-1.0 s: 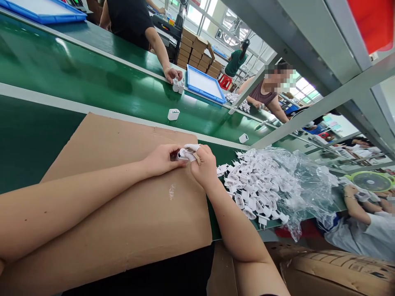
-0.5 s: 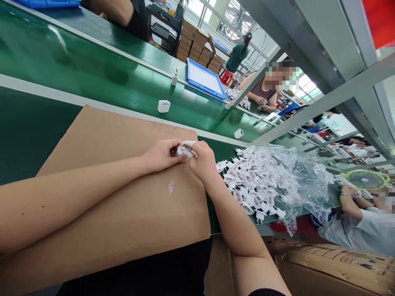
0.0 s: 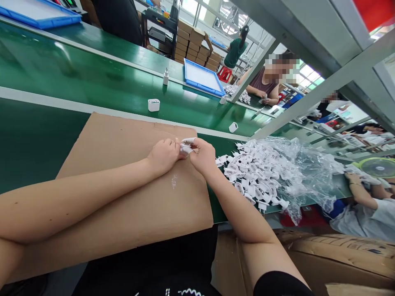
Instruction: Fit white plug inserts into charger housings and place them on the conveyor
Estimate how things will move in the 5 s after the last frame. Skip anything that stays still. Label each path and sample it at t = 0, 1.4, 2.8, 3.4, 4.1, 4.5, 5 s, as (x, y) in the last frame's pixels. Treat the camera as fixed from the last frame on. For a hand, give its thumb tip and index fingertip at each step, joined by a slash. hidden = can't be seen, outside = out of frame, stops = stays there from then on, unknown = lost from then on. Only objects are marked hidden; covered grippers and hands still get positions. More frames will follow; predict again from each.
white charger housing: (183, 149) (84, 81) stops
white plug insert: (188, 147) (78, 70) stops
white charger housing: (233, 127) (173, 134) (171, 145) (166, 145) (177, 127) (147, 98) (91, 90)
white plug insert: hidden (246, 150) (176, 141) (168, 141) (177, 123) (146, 92) (88, 82)
white plug insert: hidden hidden (217, 152) (217, 152) (219, 147) (220, 145) (208, 144)
left hand: (183, 154)/(177, 140) (169, 138)/(167, 131) (184, 158)/(179, 154) (183, 157)/(180, 152) (174, 133)/(169, 130) (155, 105)/(141, 92) (178, 124)/(174, 112)
right hand: (192, 151)/(183, 144) (204, 144)/(202, 140) (188, 151)/(177, 144) (191, 154)/(179, 148) (202, 149)/(205, 134) (218, 150)/(218, 141) (204, 144)/(202, 139)

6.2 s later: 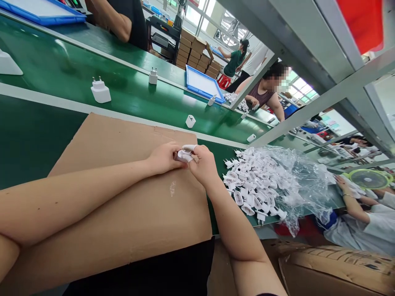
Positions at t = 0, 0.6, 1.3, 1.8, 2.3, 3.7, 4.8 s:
white charger housing: (181, 155) (184, 155) (199, 159) (192, 131) (177, 115) (150, 102) (150, 102)
white plug insert: (187, 155) (189, 155) (197, 156) (190, 126) (176, 108) (151, 94) (151, 94)
white charger housing: (190, 121) (190, 121) (190, 121) (190, 121) hidden (186, 156) (151, 105)
white plug insert: hidden hidden hidden hidden (238, 158) (199, 155) (169, 102)
left hand: (188, 164)/(183, 159) (188, 163)/(186, 155) (186, 161)/(181, 154) (187, 140)/(182, 136) (168, 113)/(157, 93) (191, 161)/(191, 151) (174, 110)/(164, 92)
right hand: (191, 158)/(183, 151) (194, 158)/(185, 150) (191, 158)/(187, 148) (228, 161)/(229, 154) (226, 159)/(224, 153) (198, 156)/(190, 151) (227, 158)/(227, 155)

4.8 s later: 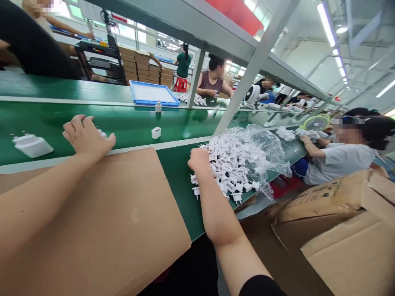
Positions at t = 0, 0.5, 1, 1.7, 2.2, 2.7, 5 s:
white charger housing: (102, 136) (83, 139) (63, 143) (63, 143) (63, 143) hidden hidden
white plug insert: (100, 132) hidden hidden (19, 142) hidden hidden hidden
white charger housing: (156, 133) (155, 134) (157, 160) (130, 181) (132, 181) (153, 175) outside
white plug insert: hidden (165, 168) (167, 157) (149, 175) (145, 174) (146, 169) (52, 136)
left hand: (118, 135)/(99, 122) (150, 139)/(155, 134) (155, 162)/(148, 158) (155, 184)/(150, 178) (148, 183)/(145, 180) (150, 177)/(147, 175) (123, 131)/(124, 134)
right hand: (192, 160)/(191, 156) (161, 156)/(164, 149) (163, 158)/(165, 153) (154, 175)/(143, 169) (151, 177)/(144, 176) (159, 160)/(163, 145) (187, 170)/(181, 166)

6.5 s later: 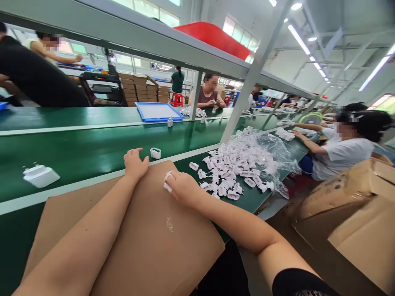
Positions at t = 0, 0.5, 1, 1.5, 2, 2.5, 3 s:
white charger housing: (156, 153) (155, 155) (159, 151) (170, 180) (164, 186) (162, 189) (159, 191)
white plug insert: (168, 183) (171, 194) (171, 184) (180, 189) (174, 182) (174, 175) (167, 187)
left hand: (147, 157)/(143, 150) (150, 159)/(146, 148) (153, 154)/(143, 150) (166, 184)/(158, 175) (173, 193)/(169, 183) (173, 194)/(170, 185) (172, 193)/(168, 189)
right hand: (168, 185)/(168, 185) (169, 195)/(158, 184) (169, 193)/(163, 179) (181, 189)/(179, 183) (173, 183)/(172, 177) (173, 180)/(169, 169) (169, 186)/(162, 183)

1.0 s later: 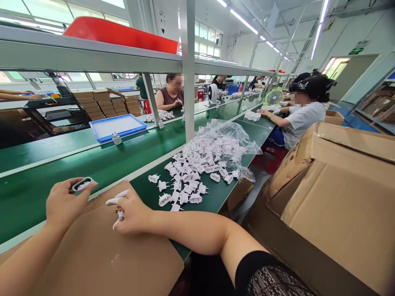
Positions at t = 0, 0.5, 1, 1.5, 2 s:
white charger housing: (82, 185) (56, 234) (62, 238) (69, 240) (64, 244)
white plug insert: (120, 212) (134, 213) (110, 215) (112, 206) (110, 221)
left hand: (96, 184)/(85, 182) (114, 214)/(106, 206) (118, 224)/(119, 212) (117, 227)/(119, 215) (116, 226)/(116, 220)
right hand: (117, 225)/(106, 211) (135, 213)/(133, 207) (104, 218)/(112, 208) (111, 212)/(106, 200) (112, 218)/(102, 218)

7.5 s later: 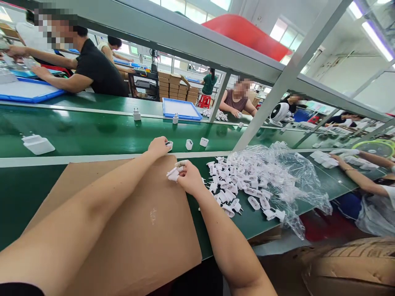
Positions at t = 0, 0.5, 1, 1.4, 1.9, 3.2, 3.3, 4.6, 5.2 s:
white charger housing: (169, 145) (161, 181) (157, 181) (154, 181) (151, 181) (110, 143) (108, 143) (43, 148) (43, 148)
white plug insert: (173, 174) (158, 171) (113, 172) (114, 173) (112, 174) (107, 138) (105, 137) (37, 142) (37, 142)
white charger housing: (189, 145) (189, 145) (189, 145) (189, 145) (189, 145) (189, 145) (189, 145) (157, 182) (159, 183)
white plug insert: hidden hidden hidden hidden hidden (198, 179) (197, 176) (165, 178) (167, 180)
left hand: (172, 148)/(169, 143) (165, 188)/(166, 176) (164, 187)/(164, 181) (164, 187)/(164, 182) (163, 186)/(163, 182) (120, 144)/(109, 142) (119, 142)/(105, 137) (165, 188)/(168, 182) (163, 187)/(164, 181)
right hand: (171, 178)/(175, 166) (169, 174)/(170, 170) (171, 179)/(159, 171) (169, 182)/(157, 177) (170, 183)/(160, 182) (200, 182)/(198, 177) (198, 177)/(196, 172) (168, 180)/(163, 171) (172, 184)/(162, 179)

